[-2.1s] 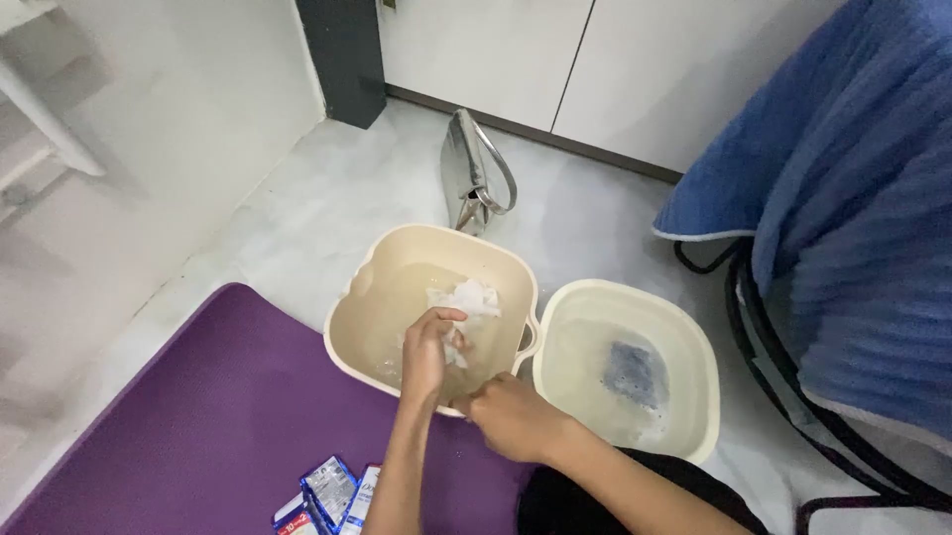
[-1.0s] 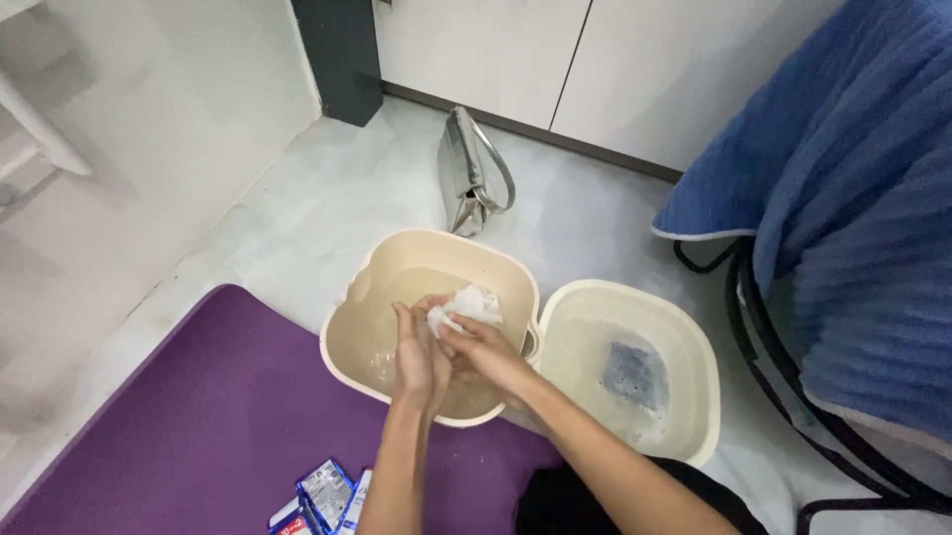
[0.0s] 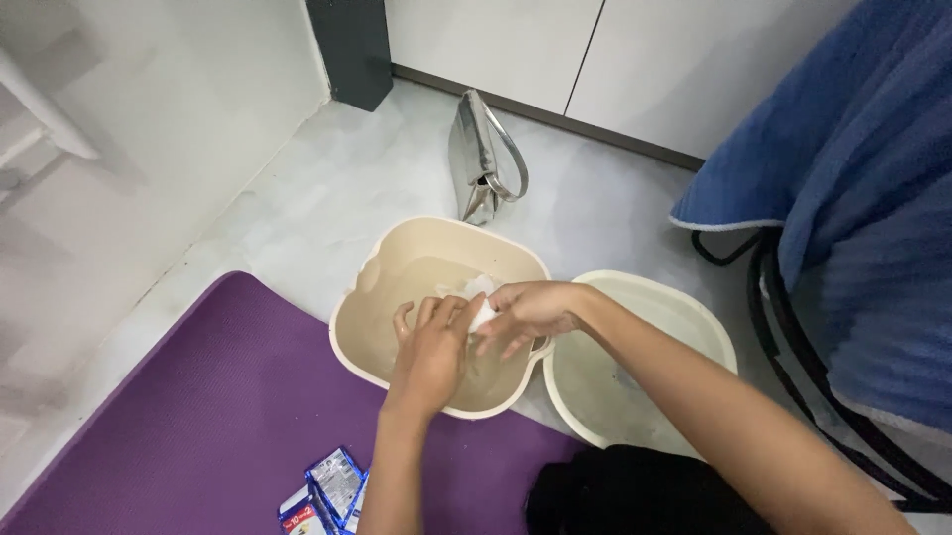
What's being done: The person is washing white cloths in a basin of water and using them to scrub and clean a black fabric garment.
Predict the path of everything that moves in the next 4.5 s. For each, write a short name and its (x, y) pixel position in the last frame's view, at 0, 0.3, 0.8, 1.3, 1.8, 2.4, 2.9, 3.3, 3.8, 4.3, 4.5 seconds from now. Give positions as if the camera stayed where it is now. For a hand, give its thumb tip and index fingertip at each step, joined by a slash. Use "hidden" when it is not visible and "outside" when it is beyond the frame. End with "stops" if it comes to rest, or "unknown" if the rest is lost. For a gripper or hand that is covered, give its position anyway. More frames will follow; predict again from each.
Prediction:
white wet cloth: (480, 314) (485, 323) (474, 315) (459, 328) (472, 300) (457, 322) (442, 321) (430, 311) (451, 299) (519, 333) (544, 384)
left hand: (464, 333)/(484, 300) (476, 337)/(484, 322) (458, 309)/(468, 343) (450, 316)/(455, 349) (459, 315)/(459, 265) (457, 306)/(450, 340) (436, 321)/(434, 344) (418, 297)/(421, 326) (444, 314)/(439, 290) (458, 382)/(459, 353) (533, 412)/(516, 375)
right hand: (481, 330)/(474, 331) (488, 345)/(510, 354) (476, 319)/(513, 336) (478, 330)/(484, 332) (478, 295)/(511, 316) (466, 330)/(496, 334) (464, 319)/(476, 325) (444, 313)/(453, 306) (458, 310)/(448, 288) (535, 304)/(523, 309) (539, 385)/(535, 362)

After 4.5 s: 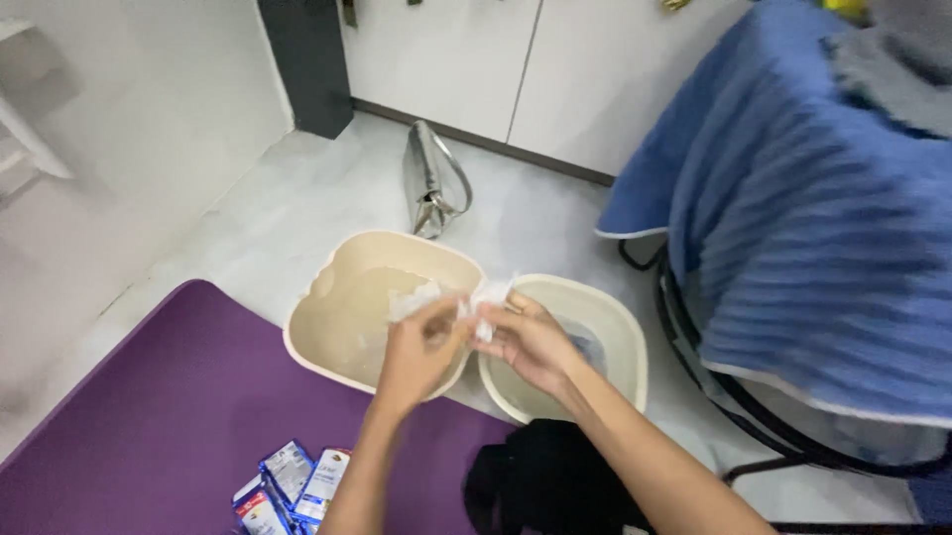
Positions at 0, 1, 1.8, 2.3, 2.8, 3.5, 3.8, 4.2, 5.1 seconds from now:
white wet cloth: (485, 308) (519, 409) (667, 534) (661, 530) (673, 515) (630, 478) (645, 498) (640, 504) (680, 520)
left hand: (473, 324)/(464, 301) (493, 374)/(506, 356) (613, 449)/(635, 417) (648, 480)/(656, 495) (640, 462)/(644, 446) (591, 421)/(597, 401) (617, 443)/(636, 427) (597, 462)/(647, 449) (660, 516)/(625, 517)
right hand: (481, 308)/(480, 294) (626, 431)/(594, 398) (689, 520)/(651, 483) (684, 529)/(651, 509) (705, 510)/(664, 498) (692, 496)/(692, 492) (676, 503)/(689, 476) (757, 476)/(678, 457) (733, 486)/(709, 492)

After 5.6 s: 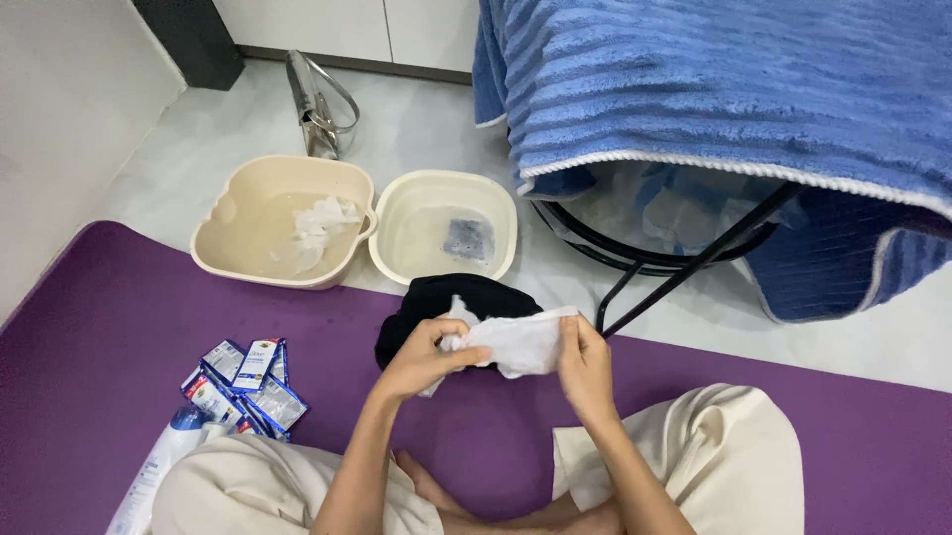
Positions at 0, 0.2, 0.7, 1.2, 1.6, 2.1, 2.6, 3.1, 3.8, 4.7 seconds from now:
white wet cloth: (513, 342) (522, 347) (494, 333) (520, 352) (542, 359) (545, 342) (533, 339) (477, 356) (465, 393) (481, 398)
left hand: (485, 357)/(471, 360) (478, 333)/(480, 335) (444, 312)/(454, 318) (456, 309)/(471, 322) (531, 365)/(538, 348) (495, 344)/(504, 348) (476, 314)/(483, 324) (461, 325)/(472, 338) (496, 379)/(496, 383) (471, 385)/(473, 388)
right hand: (569, 321)/(551, 339) (585, 322)/(559, 331) (558, 333)/(544, 330) (587, 327)/(569, 328) (580, 323)/(545, 317) (608, 316)/(583, 311) (597, 325)/(572, 322) (581, 344)/(582, 320) (501, 397)/(499, 384) (504, 404)/(515, 379)

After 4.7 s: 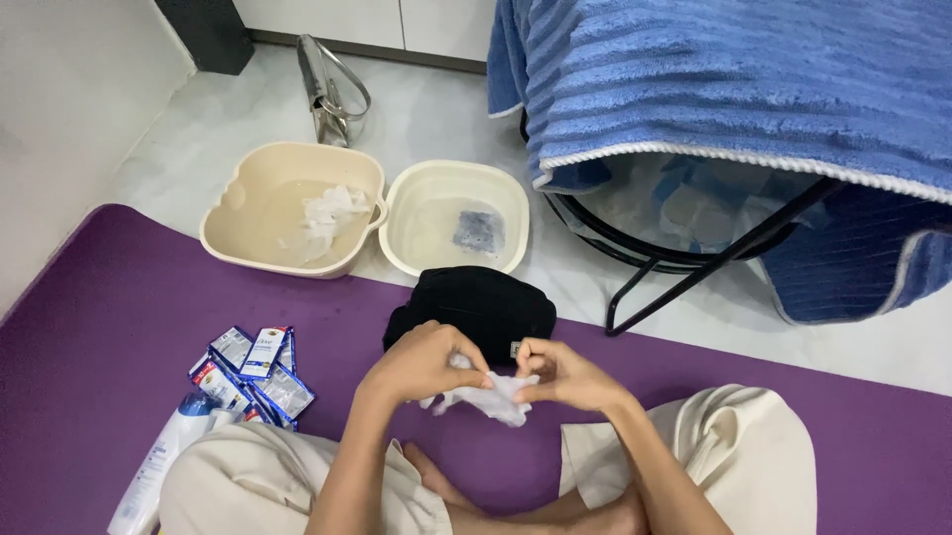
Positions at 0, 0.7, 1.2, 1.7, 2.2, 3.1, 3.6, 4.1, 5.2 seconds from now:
white wet cloth: (491, 394) (545, 346) (544, 367) (556, 386) (566, 396) (536, 400) (540, 391) (566, 379) (555, 375)
left hand: (482, 381)/(483, 385) (571, 405)/(569, 379) (588, 428)/(591, 378) (543, 421)/(558, 354) (593, 373)/(616, 319) (564, 403)/(607, 376) (572, 362)/(581, 306) (525, 330)/(523, 322) (518, 333)/(511, 340)
right hand: (513, 401)/(525, 376) (550, 338)/(556, 310) (576, 333)/(551, 303) (594, 331)/(548, 302) (604, 335)/(553, 299) (639, 363)/(590, 332) (636, 357)/(586, 327) (635, 344)/(587, 316) (622, 321)/(561, 290)

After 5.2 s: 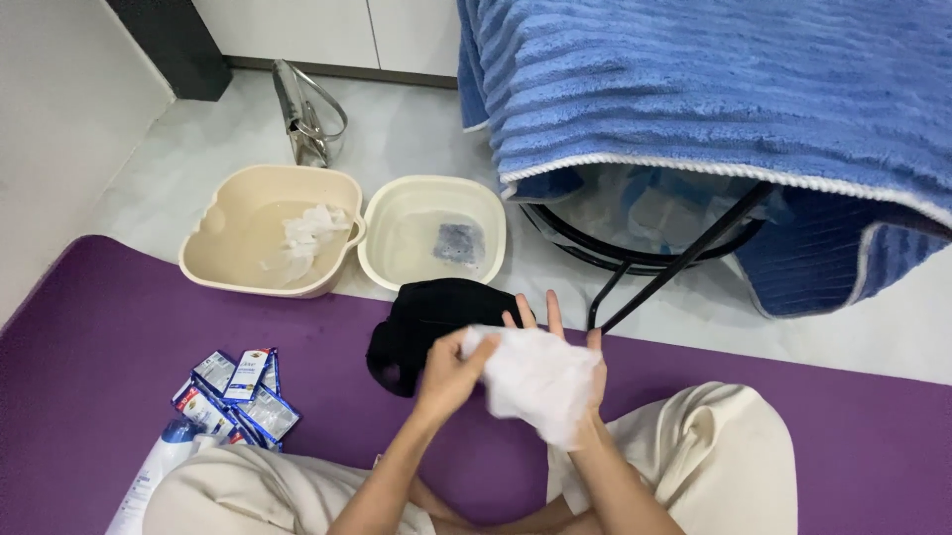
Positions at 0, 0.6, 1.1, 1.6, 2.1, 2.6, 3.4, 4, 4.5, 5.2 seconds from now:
white wet cloth: (535, 380) (476, 356) (462, 358) (455, 354) (464, 371) (466, 356) (527, 343) (488, 363) (496, 350) (492, 361)
left hand: (497, 342)/(491, 349) (441, 319)/(440, 341) (437, 317)/(422, 342) (447, 339)/(428, 336) (431, 381)/(432, 346) (433, 336)/(431, 331) (468, 333)/(475, 323) (475, 348)/(475, 359) (483, 356)/(479, 349) (477, 339)/(484, 340)
right hand: (598, 324)/(539, 298) (516, 341)/(510, 336) (505, 352)/(513, 314) (496, 360)/(490, 330) (497, 376)/(498, 366) (499, 358)/(493, 340) (529, 329)/(526, 333) (488, 366)/(487, 351) (496, 352)/(501, 338) (499, 354)/(495, 334)

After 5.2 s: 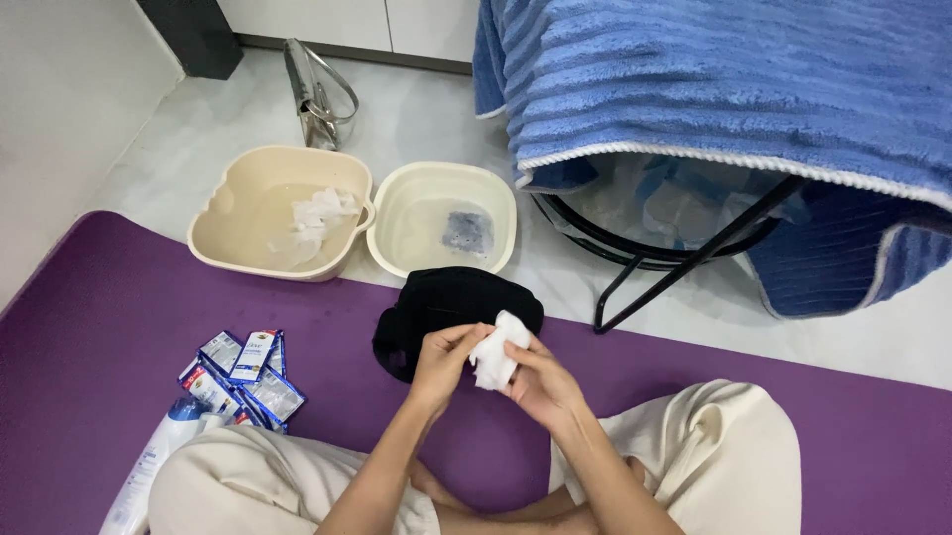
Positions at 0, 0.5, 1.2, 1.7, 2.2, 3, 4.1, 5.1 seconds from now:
white wet cloth: (498, 351) (446, 305) (329, 287) (379, 302) (387, 301) (490, 361) (517, 340) (530, 351)
black fabric pouch: (457, 314) (457, 314) (452, 324) (423, 417) (425, 399) (460, 359) (501, 347) (498, 355)
left hand: (484, 329)/(490, 329) (434, 302)/(435, 295) (315, 281)/(317, 277) (369, 295)/(366, 281) (378, 297)/(376, 279) (516, 377)/(515, 372) (528, 336)/(539, 326) (545, 345)/(511, 348)
right hand: (505, 344)/(502, 324) (517, 324)/(522, 317) (500, 346)/(521, 299) (471, 405)/(471, 372) (471, 385)/(476, 369) (508, 340)/(509, 333) (533, 343)/(533, 324) (558, 349)/(552, 314)

